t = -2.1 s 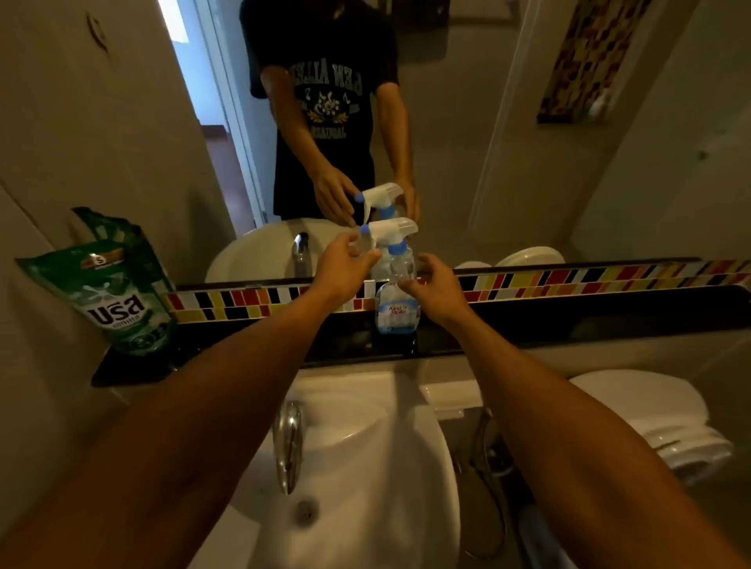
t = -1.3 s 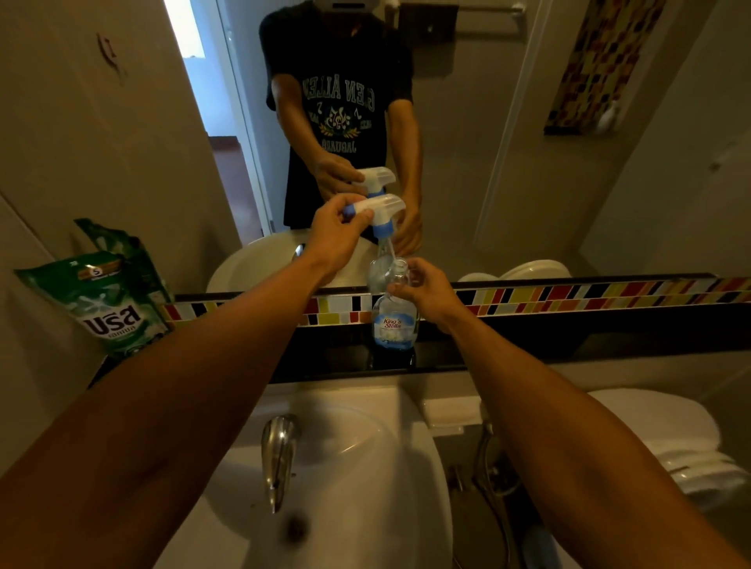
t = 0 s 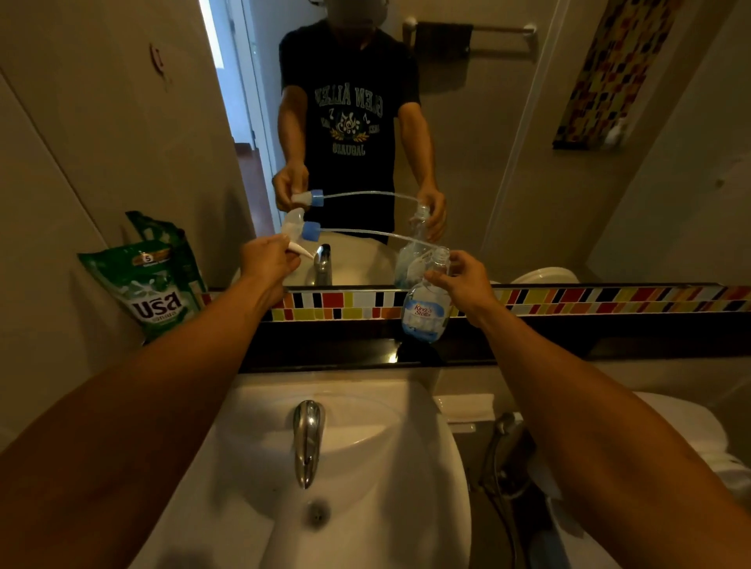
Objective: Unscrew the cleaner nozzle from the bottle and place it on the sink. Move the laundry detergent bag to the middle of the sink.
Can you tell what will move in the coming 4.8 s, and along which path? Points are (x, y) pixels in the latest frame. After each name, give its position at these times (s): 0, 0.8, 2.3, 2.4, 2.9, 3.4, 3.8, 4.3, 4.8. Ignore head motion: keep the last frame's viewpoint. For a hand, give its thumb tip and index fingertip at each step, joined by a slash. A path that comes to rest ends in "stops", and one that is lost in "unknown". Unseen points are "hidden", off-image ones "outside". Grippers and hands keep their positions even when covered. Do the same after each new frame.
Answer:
clear spray bottle with blue label: (427, 304) (350, 320) stops
white and blue spray nozzle: (298, 230) (272, 318) (252, 344) hidden hidden hidden hidden hidden hidden
green laundry detergent bag: (148, 293) (148, 293) (148, 293) (148, 293) (151, 294) (160, 296) (178, 298) (242, 303) (276, 300)
left hand: (288, 240)/(290, 239) (269, 335)/(267, 331) (157, 335)/(153, 321) (136, 329)/(133, 310) (106, 301)/(96, 284) (107, 310)/(112, 301) (127, 299)/(133, 300) (192, 292)/(200, 290) (232, 280)/(237, 270)
right hand: (427, 275)/(437, 262) (346, 289)/(347, 273) (255, 316)/(256, 302) (234, 309)/(238, 290) (186, 291)/(190, 275) (186, 285)/(187, 288) (202, 289)/(195, 291) (273, 300)/(265, 302) (308, 296)/(297, 296)

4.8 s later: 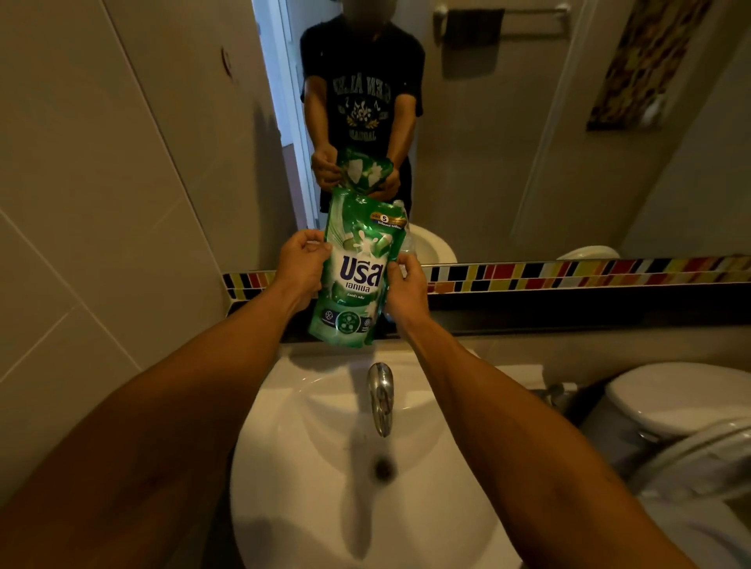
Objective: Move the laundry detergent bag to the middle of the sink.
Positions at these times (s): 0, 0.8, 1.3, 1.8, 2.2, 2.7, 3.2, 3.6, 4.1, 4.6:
green laundry detergent bag: (359, 267) (362, 255) (359, 251) (356, 249) (354, 248) (351, 247) (349, 247) (348, 245) stops
left hand: (328, 248)/(330, 240) (339, 227)/(338, 212) (343, 220)/(342, 203) (346, 214)/(344, 200) (344, 214)/(342, 200) (342, 214)/(343, 197) (340, 213)/(341, 196) (340, 211)/(342, 194) (338, 208)/(341, 190) (337, 204)/(341, 187)
right hand: (390, 262)/(382, 261) (392, 258)/(394, 252) (387, 257)/(387, 254) (384, 255)/(385, 254) (383, 256)/(383, 256) (380, 257)/(381, 255) stops

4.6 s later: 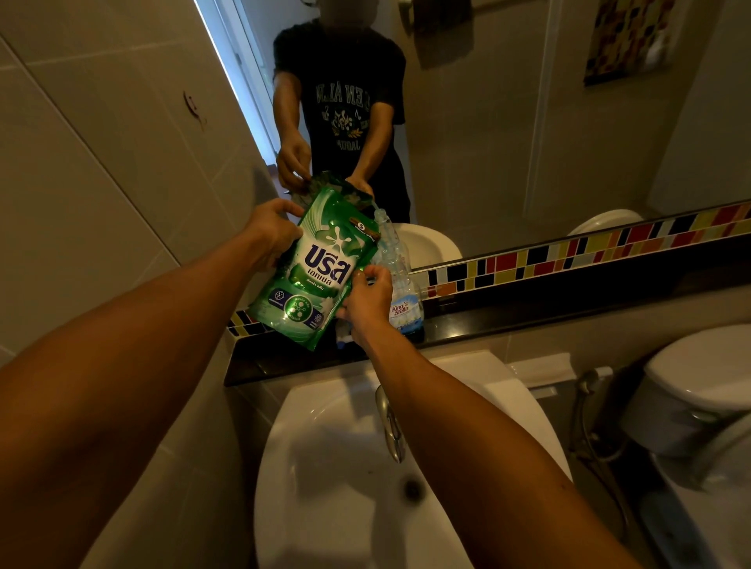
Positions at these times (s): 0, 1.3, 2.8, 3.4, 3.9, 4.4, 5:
green laundry detergent bag: (318, 269) (314, 264) (327, 273) (350, 304) (320, 302) (253, 311) (230, 318)
left hand: (303, 232)/(305, 214) (300, 225)/(304, 209) (306, 239)/(306, 223) (320, 292)/(324, 284) (284, 303)/(286, 300) (220, 322)/(220, 316) (202, 332)/(198, 324)
right hand: (356, 275)/(359, 272) (353, 273)/(355, 270) (362, 275)/(363, 273) (384, 291)/(382, 293) (351, 278)/(347, 282) (284, 289)/(275, 290) (256, 295)/(252, 298)

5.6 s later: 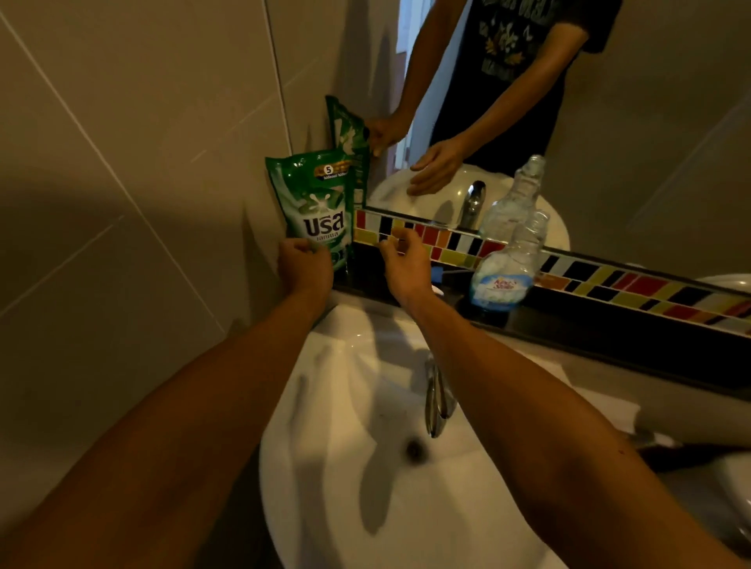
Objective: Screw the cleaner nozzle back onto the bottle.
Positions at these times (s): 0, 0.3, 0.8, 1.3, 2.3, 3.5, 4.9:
clear spray bottle with blue label: (507, 272) (507, 272) (507, 272) (505, 274) (559, 355) (515, 325) (507, 322)
white and blue spray nozzle: (437, 277) (437, 277) (437, 277) (436, 272) (409, 131) (522, 183) (521, 174)
left hand: (321, 250)/(310, 244) (382, 266)/(373, 253) (432, 269)/(410, 255) (433, 279)/(420, 272) (411, 138)/(400, 112) (501, 206)/(514, 150) (520, 202)/(518, 134)
right hand: (383, 241)/(390, 232) (458, 264)/(463, 256) (517, 251)/(553, 227) (512, 252)/(520, 231) (548, 307)/(559, 286) (490, 263)/(501, 242) (482, 257)/(496, 231)

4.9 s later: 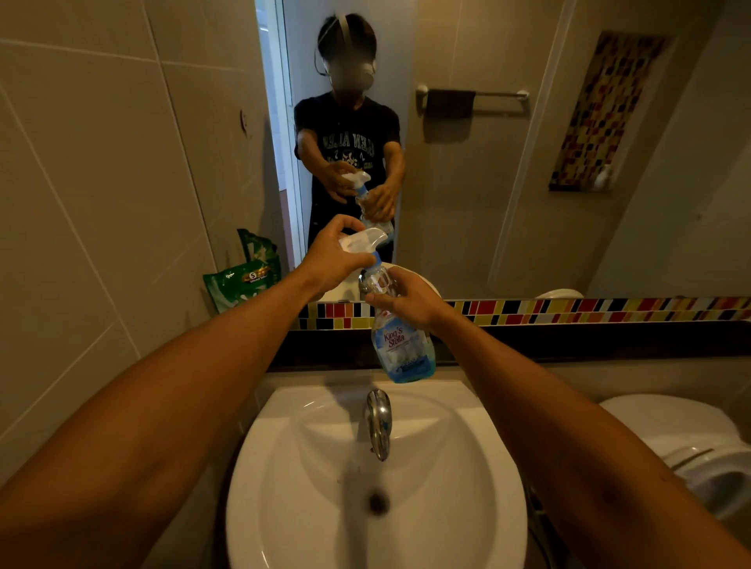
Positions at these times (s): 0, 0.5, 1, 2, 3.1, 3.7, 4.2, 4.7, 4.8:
clear spray bottle with blue label: (400, 339) (398, 337) (391, 335) (383, 336) (384, 339) stops
left hand: (376, 260)/(365, 229) (378, 255)/(362, 227) (370, 254)/(353, 224) (364, 257)/(347, 231) stops
right hand: (368, 296)/(373, 282) (367, 293)/(371, 279) (358, 291)/(363, 274) (353, 293)/(357, 282) stops

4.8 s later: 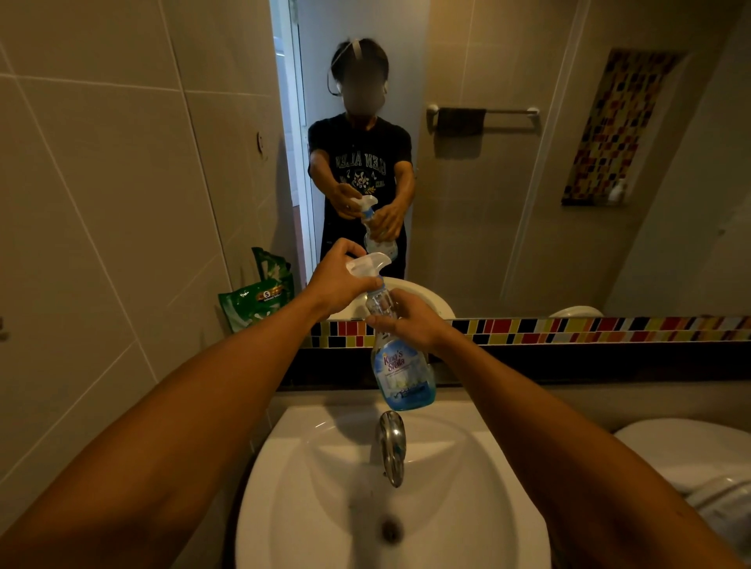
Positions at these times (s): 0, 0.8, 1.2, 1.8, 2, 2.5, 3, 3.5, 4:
clear spray bottle with blue label: (400, 364) (399, 364) (397, 363) (396, 366) (398, 367) (397, 367) (424, 348) (452, 341) (457, 337)
white and blue spray nozzle: (368, 265) (369, 268) (368, 265) (365, 269) (367, 270) (377, 278) (427, 284) (453, 289) (458, 287)
left hand: (383, 283)/(365, 255) (377, 285)/(365, 259) (380, 280)/(364, 256) (379, 287)/(362, 258) (378, 289)/(365, 260) (386, 295)/(378, 266) (391, 323)/(386, 304) (443, 348)/(443, 337) (449, 347)/(443, 333)
right hand: (369, 317)/(374, 306) (366, 320)/(373, 309) (366, 317)/(371, 307) (365, 321)/(367, 310) (370, 325)/(369, 314) (377, 330)/(375, 318) (417, 321)/(419, 311) (447, 321)/(447, 303) (452, 318)/(454, 302)

